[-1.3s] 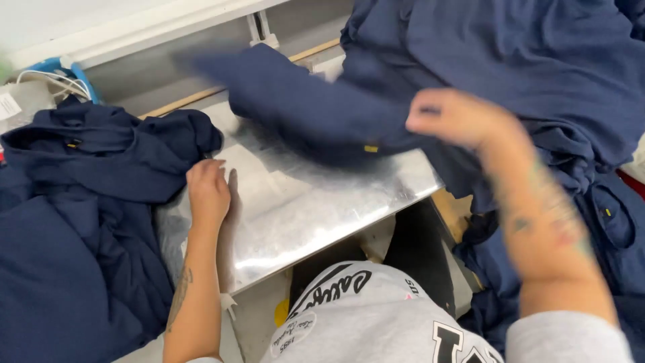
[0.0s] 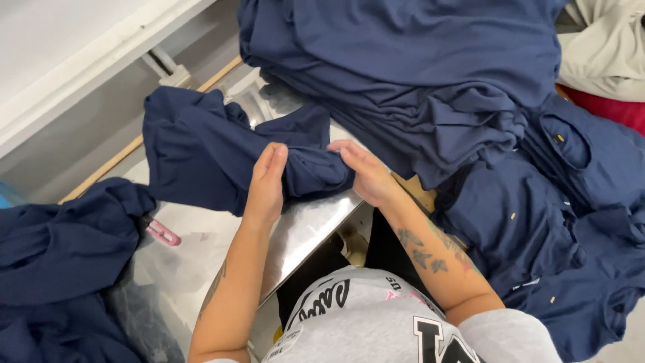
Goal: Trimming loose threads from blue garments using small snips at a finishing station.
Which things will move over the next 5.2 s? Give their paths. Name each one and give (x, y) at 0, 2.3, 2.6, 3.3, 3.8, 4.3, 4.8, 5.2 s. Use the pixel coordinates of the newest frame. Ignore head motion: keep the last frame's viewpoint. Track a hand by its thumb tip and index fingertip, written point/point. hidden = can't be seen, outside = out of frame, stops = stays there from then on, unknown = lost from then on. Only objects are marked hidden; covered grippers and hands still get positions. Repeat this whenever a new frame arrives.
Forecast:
navy blue T-shirt: (237, 151) (273, 141) (258, 148) (220, 179) (214, 176) (234, 150) (234, 136) (232, 134)
right hand: (344, 152)/(330, 150) (363, 175)/(356, 172) (365, 166)/(359, 163) (271, 194)/(267, 197) (268, 188)/(266, 189) (293, 169)/(288, 164) (286, 164)/(281, 159) (290, 142)/(281, 140)

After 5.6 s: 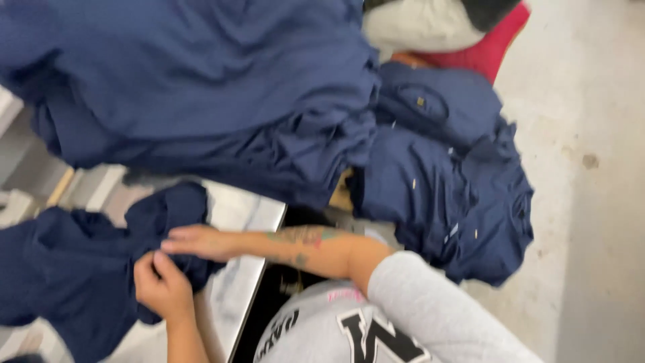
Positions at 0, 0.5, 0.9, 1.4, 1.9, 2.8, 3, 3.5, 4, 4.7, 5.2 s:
navy blue T-shirt: (106, 262) (102, 262) (136, 251) (155, 236) (121, 250) (144, 320) (116, 310) (74, 300) (77, 298) (78, 293) (84, 296)
pink thread snips: outside outside outside outside outside (135, 329) (138, 303) (53, 322) (65, 335) outside outside
left hand: (156, 255)/(157, 255) (105, 282)/(90, 282) (112, 351)/(83, 346) (136, 320)/(107, 312) outside (160, 329)/(121, 328) (150, 311)/(139, 313) (87, 326)/(70, 311) (95, 326)/(73, 310) (9, 357)/(4, 354) (5, 362)/outside
right hand: (164, 246)/(162, 242) (169, 242)/(175, 237) (204, 207)/(198, 209) (204, 196)/(200, 201) (173, 223)/(176, 226) (192, 305)/(186, 306) (205, 273)/(196, 276) (191, 195)/(179, 187) (163, 193)/(159, 197) (112, 142)/(90, 143) (168, 163)/(150, 166)

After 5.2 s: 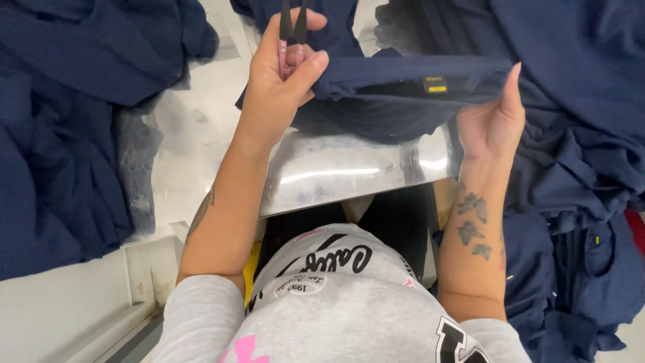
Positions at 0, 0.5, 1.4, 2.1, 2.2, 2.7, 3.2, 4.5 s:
navy blue T-shirt: (363, 76) (355, 62) (332, 47) (358, 68) (366, 63) (385, 63) (352, 68) (339, 66)
pink thread snips: (292, 42) (271, 34) (349, 105) (348, 113) (345, 106) (361, 108) (363, 118) (352, 122)
left hand: (324, 56)/(323, 30) (303, 47)/(299, 32) (362, 112)/(365, 70) (369, 115)/(373, 105) (369, 111)/(368, 104) (389, 118)/(386, 120) (380, 123)/(382, 113) (350, 121)/(357, 106)
right hand: (517, 68)/(493, 52) (499, 89)/(476, 82) (404, 103)/(389, 101) (378, 128)/(392, 101) (389, 128)/(395, 107) (408, 124)/(399, 121) (395, 124)/(394, 119) (369, 119)/(372, 112)

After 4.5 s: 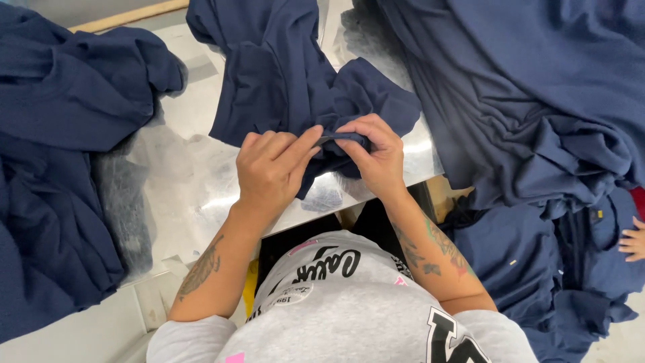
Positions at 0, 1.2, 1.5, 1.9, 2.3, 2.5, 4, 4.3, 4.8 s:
navy blue T-shirt: (297, 91) (298, 68) (299, 72) (302, 72) (299, 76) (299, 76) (306, 76) (308, 78) (307, 81)
pink thread snips: (319, 144) (317, 157) (330, 159) (336, 158) (299, 146) (318, 144) (322, 168) (322, 171) (328, 186)
left hand: (315, 145)/(320, 129) (332, 160)/(332, 135) (327, 163)/(334, 142) (327, 164)/(337, 151) (313, 148)/(319, 136) (326, 139)/(339, 125) (340, 153)/(345, 150) (335, 159)/(339, 155) (326, 165)/(335, 170)
right hand: (337, 136)/(340, 130) (338, 147)/(340, 140) (343, 144)/(345, 139) (339, 146)/(345, 142) (333, 176)/(349, 128) (344, 160)/(340, 153) (355, 146)/(364, 138) (349, 152)/(367, 141) (339, 163)/(367, 152)

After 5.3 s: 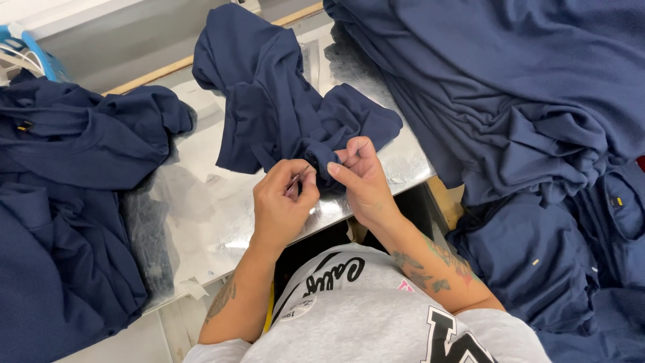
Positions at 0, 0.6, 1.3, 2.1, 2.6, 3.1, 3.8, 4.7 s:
pink thread snips: (298, 183) (306, 180) (324, 168) (297, 184) (292, 184) (285, 179) (292, 186) (302, 194)
left hand: (311, 173)/(313, 174) (311, 172)/(316, 172) (324, 173)/(324, 157) (314, 178)/(311, 174) (311, 172)/(298, 183) (317, 166)/(302, 179) (319, 176)/(309, 162) (331, 195)/(320, 175)
right hand: (330, 164)/(352, 155) (328, 166)/(354, 157) (341, 154)/(354, 148) (336, 184)/(345, 174) (329, 186)/(344, 182) (333, 182)/(345, 177) (335, 180)/(345, 180) (335, 181)/(351, 152)

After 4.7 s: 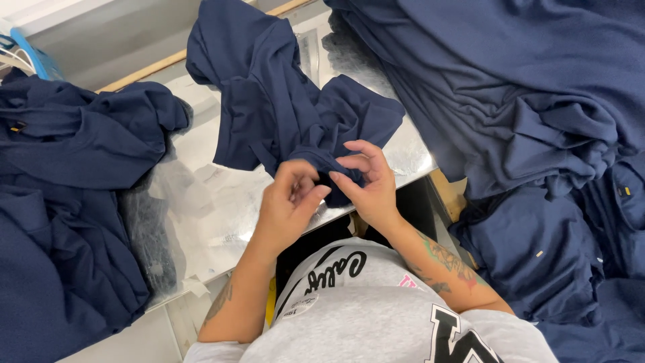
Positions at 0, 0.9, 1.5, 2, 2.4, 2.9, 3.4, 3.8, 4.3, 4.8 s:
pink thread snips: (299, 189) (319, 172) (320, 172) (320, 175) (322, 176) (322, 176) (324, 178) (312, 168) (322, 170) (325, 169)
left hand: (329, 189)/(317, 169) (313, 178)/(316, 162) (315, 177)/(318, 161) (316, 180)/(316, 162) (319, 182)/(317, 164) (318, 182)/(316, 165) (321, 182)/(319, 166) (310, 175)/(307, 157) (322, 175)/(315, 159) (321, 175)/(321, 160)
right hand: (333, 175)/(349, 145) (331, 176)/(347, 145) (331, 177)/(348, 145) (333, 172)/(346, 147) (336, 169)/(339, 153) (341, 167)/(341, 152) (339, 168)/(340, 154) (340, 166)/(354, 138) (334, 172)/(348, 135) (332, 174)/(347, 137)

